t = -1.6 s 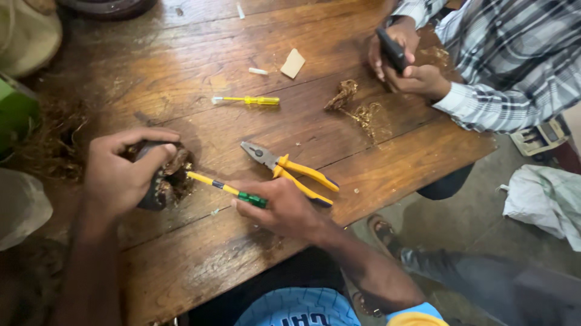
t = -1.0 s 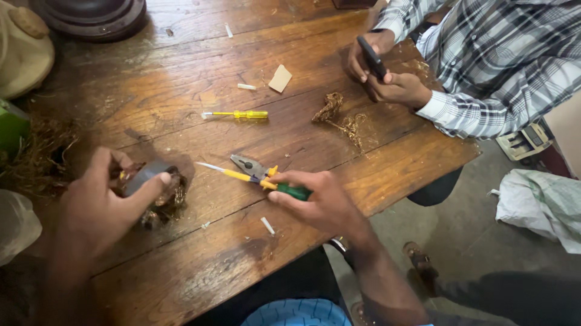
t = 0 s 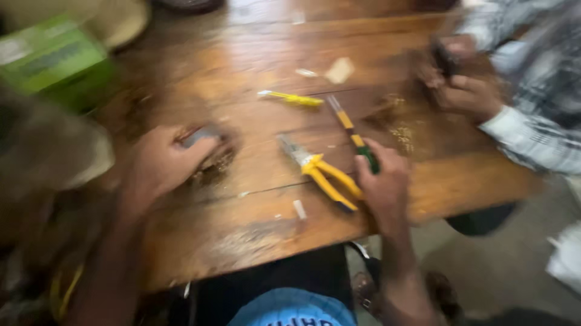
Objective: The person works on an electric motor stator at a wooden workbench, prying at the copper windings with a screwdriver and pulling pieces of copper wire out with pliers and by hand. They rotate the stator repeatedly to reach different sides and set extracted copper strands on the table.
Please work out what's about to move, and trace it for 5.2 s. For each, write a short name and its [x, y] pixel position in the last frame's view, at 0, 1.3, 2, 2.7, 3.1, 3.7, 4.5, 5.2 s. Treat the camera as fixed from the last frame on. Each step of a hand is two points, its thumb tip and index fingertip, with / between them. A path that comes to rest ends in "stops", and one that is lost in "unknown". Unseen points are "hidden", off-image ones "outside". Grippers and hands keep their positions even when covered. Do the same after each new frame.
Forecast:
motor stator with copper windings: [205, 152] [213, 147] [215, 165] [215, 164] [217, 167] stops
green-handled screwdriver with yellow shaft: [354, 136] [351, 139] [350, 139] [349, 138] [349, 139] [343, 145] stops
left hand: [214, 143]/[209, 136] [238, 117]/[206, 136] [249, 135]/[230, 140] [240, 131]/[234, 145] [242, 140]/[235, 141] [226, 131]/[213, 161] [225, 138]/[214, 164] [216, 138]/[213, 158]
right hand: [359, 159]/[366, 141] [363, 162]/[364, 149] [365, 161]/[366, 148] [366, 159]/[366, 147] [368, 159]/[368, 146] [218, 212]/[226, 165] [210, 211]/[225, 185] [209, 211]/[218, 192]

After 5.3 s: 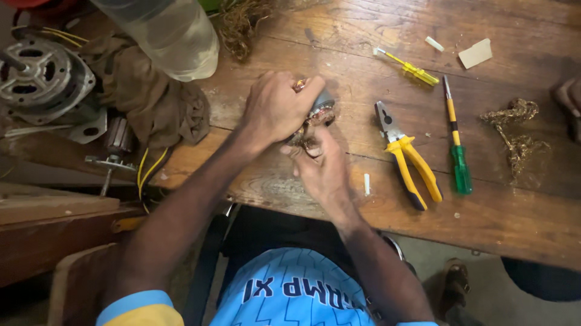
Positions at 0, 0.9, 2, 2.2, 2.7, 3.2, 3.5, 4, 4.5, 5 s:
green-handled screwdriver with yellow shaft: [456, 136] [456, 136] [456, 136] [456, 136] [456, 136] [456, 136] [456, 136] [470, 147] [367, 167] [375, 161]
left hand: [319, 78]/[306, 99] [330, 71]/[308, 94] [332, 79]/[314, 88] [331, 76]/[315, 87] [334, 79]/[313, 96] [340, 76]/[324, 92] [335, 77]/[314, 85] [340, 99]/[342, 97] [350, 90]/[338, 98] [347, 90]/[339, 95]
right hand: [286, 147]/[298, 136] [327, 141]/[322, 124] [328, 139]/[327, 132] [425, 150]/[424, 137] [520, 183]/[511, 130] [347, 155]/[346, 130] [389, 144]/[396, 132] [463, 177]/[473, 168] [378, 209]/[379, 172] [384, 195]/[384, 165]

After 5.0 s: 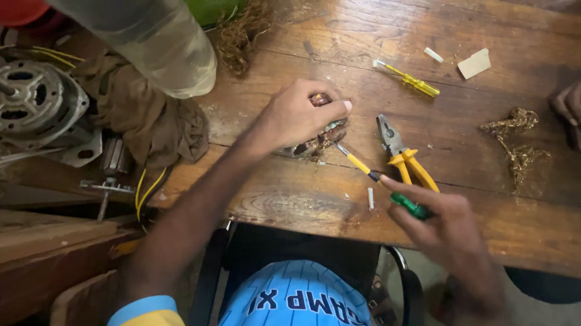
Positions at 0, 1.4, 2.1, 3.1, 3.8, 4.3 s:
motor stator with copper windings: [318, 129] [316, 129] [322, 135] [300, 137] [312, 142] [308, 142]
green-handled screwdriver with yellow shaft: [379, 177] [354, 172] [370, 185] [390, 215] [431, 193] [446, 182]
left hand: [349, 106]/[340, 110] [337, 109]/[340, 110] [340, 113]/[331, 104] [311, 128]/[316, 114] [325, 127]/[320, 120] [311, 123]/[314, 121]
right hand: [388, 210]/[387, 179] [358, 197]/[350, 173] [363, 192]/[347, 175] [369, 221]/[355, 204] [405, 210]/[403, 191] [418, 196]/[422, 179]

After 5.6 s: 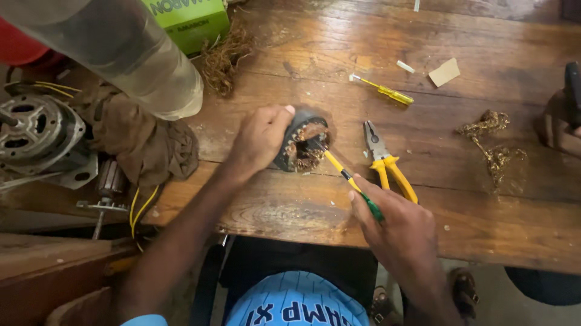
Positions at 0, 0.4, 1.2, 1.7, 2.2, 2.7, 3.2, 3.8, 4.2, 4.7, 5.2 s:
motor stator with copper windings: [301, 139] [324, 147] [318, 144] [320, 146] [313, 152] [287, 144] [265, 136] [268, 135] [275, 142] [276, 145] [271, 133]
green-handled screwdriver with yellow shaft: [350, 180] [362, 176] [361, 173] [379, 178] [431, 174] [413, 170] stops
left hand: [289, 108]/[295, 116] [330, 125]/[316, 132] [340, 155]/[327, 138] [340, 159]/[322, 138] [332, 166]/[321, 148] [301, 147]/[283, 147] [262, 118]/[273, 117] [274, 139]/[271, 126] [279, 147]/[273, 135] [279, 150]/[278, 139] [272, 131]/[271, 128]
right hand: [354, 198]/[356, 174] [373, 210]/[371, 185] [379, 200]/[372, 176] [393, 198]/[386, 179] [440, 196]/[450, 172] [385, 203]/[386, 179] [306, 189]/[300, 165] [288, 168]/[286, 147] [275, 188]/[280, 152] [278, 181]/[278, 147] [295, 180]/[296, 146]

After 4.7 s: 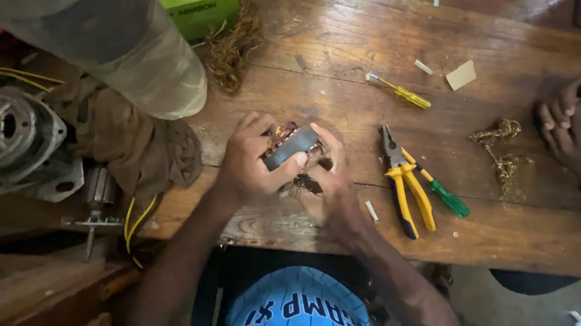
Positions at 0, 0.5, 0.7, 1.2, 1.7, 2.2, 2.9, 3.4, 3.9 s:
motor stator with copper windings: [292, 152] [289, 139] [290, 141] [300, 145] [289, 144] [288, 142] [290, 144] [292, 140] [284, 144]
left hand: [299, 160]/[296, 147] [292, 139]/[287, 133] [299, 143]/[294, 131] [311, 147]/[300, 135] [298, 145]/[289, 130] [297, 144]/[290, 130] [301, 142]/[289, 127] [304, 137]/[290, 129] [294, 143]/[282, 128]
right hand: [290, 188]/[292, 153] [310, 189]/[313, 153] [296, 192]/[300, 151] [300, 189]/[306, 146] [299, 188]/[309, 153] [296, 189]/[305, 152] [317, 178]/[331, 146] [318, 195]/[334, 157] [290, 192]/[310, 144]

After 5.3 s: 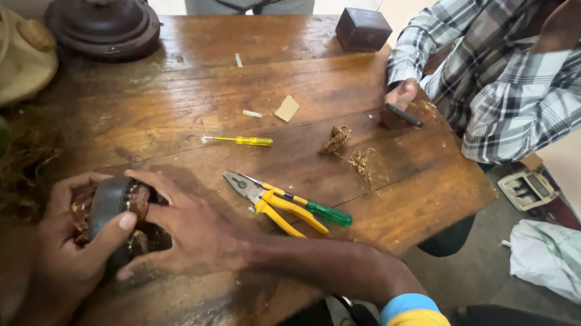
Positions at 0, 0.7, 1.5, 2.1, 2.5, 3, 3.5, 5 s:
motor stator with copper windings: [113, 219] [122, 217] [119, 211] [147, 219] [148, 219] [138, 220] [143, 233] [142, 232]
left hand: [127, 220]/[103, 184] [129, 233]/[125, 196] [106, 213]/[109, 196] [98, 199]/[84, 207] [124, 210]/[132, 182] [103, 227]/[102, 191] [135, 244]/[126, 200] [140, 236]/[129, 200]
right hand: [130, 280]/[122, 203] [155, 268]/[137, 207] [167, 249]/[166, 211] [170, 190]/[163, 170] [164, 199]/[156, 171] [161, 251]/[151, 229] [150, 273]/[148, 238] [154, 272]/[143, 242]

